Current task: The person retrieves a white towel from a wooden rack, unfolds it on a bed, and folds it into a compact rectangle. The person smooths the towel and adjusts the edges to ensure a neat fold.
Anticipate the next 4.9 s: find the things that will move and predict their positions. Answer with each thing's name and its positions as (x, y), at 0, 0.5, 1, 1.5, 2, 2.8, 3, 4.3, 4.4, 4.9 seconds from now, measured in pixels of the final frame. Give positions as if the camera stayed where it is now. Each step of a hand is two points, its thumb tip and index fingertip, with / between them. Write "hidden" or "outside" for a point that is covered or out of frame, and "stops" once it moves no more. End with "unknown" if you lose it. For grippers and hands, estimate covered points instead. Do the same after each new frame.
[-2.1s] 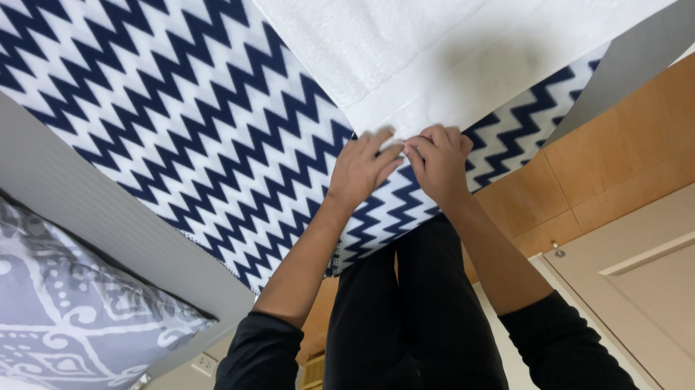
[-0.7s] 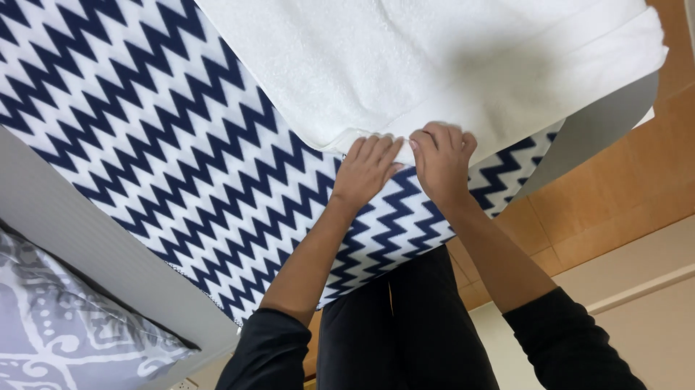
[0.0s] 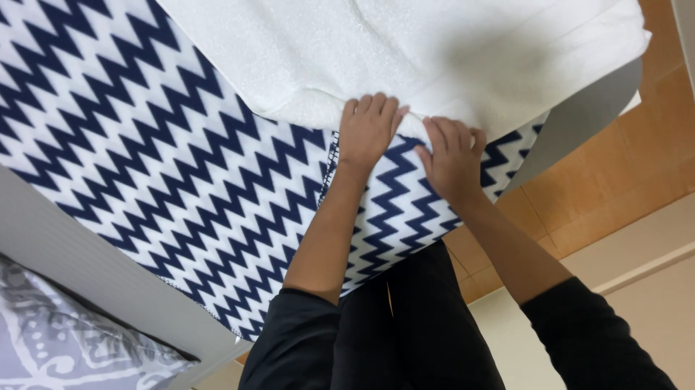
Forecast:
white towel: (407, 43) (398, 25) outside outside outside outside outside outside outside outside
left hand: (404, 113)/(390, 108) (400, 86)/(372, 82) (416, 91)/(393, 70) (459, 81)/(443, 53) (453, 5)/(442, 1) (527, 33)/(507, 13) (524, 14)/(503, 9) outside/(409, 8) outside/(395, 25) (523, 25)/(497, 64)
right hand: (419, 138)/(429, 124) (417, 117)/(436, 92) (452, 100)/(464, 68) (483, 64)/(502, 49) (486, 16)/(508, 26) (549, 29)/(549, 38) (563, 15)/(558, 13) outside outside outside/(182, 6)

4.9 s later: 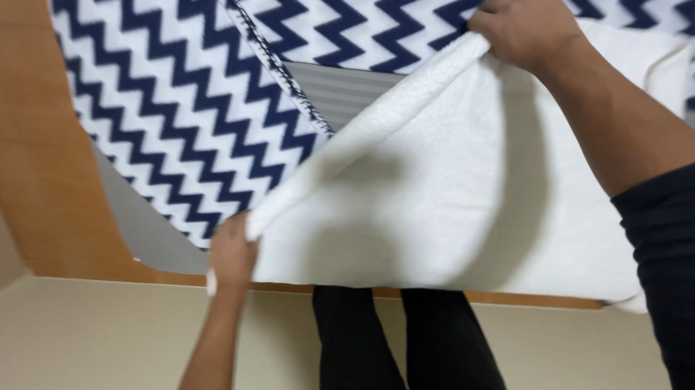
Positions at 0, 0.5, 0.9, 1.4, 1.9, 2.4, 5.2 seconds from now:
white towel: (478, 179) (472, 167) (487, 172) (505, 175) (505, 166) (506, 168) (479, 196)
left hand: (258, 241)/(244, 216) (285, 258)/(239, 224) (428, 89)/(420, 52) (431, 97)/(473, 69) (459, 116)/(460, 97) (373, 151)/(398, 120) (338, 252)/(335, 238)
right hand: (485, 53)/(474, 36) (506, 13)/(516, 24) (500, 30)/(493, 31) (487, 65)/(492, 43) (485, 56)/(499, 47) (494, 42)/(500, 27) (519, 49)/(519, 56)

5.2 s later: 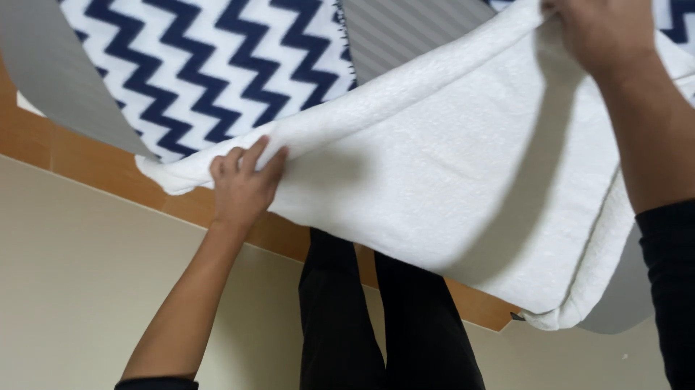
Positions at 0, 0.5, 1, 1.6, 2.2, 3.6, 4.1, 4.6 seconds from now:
white towel: (467, 152) (489, 153) (498, 152) (485, 168) (422, 197) (454, 185) (535, 180) (528, 158)
left hand: (284, 170)/(289, 147) (369, 105)/(383, 62) (358, 115)/(402, 89) (286, 155)/(327, 138) (167, 202)/(207, 191) (203, 197)/(186, 199) (465, 125)/(461, 86) (500, 71)/(532, 35)

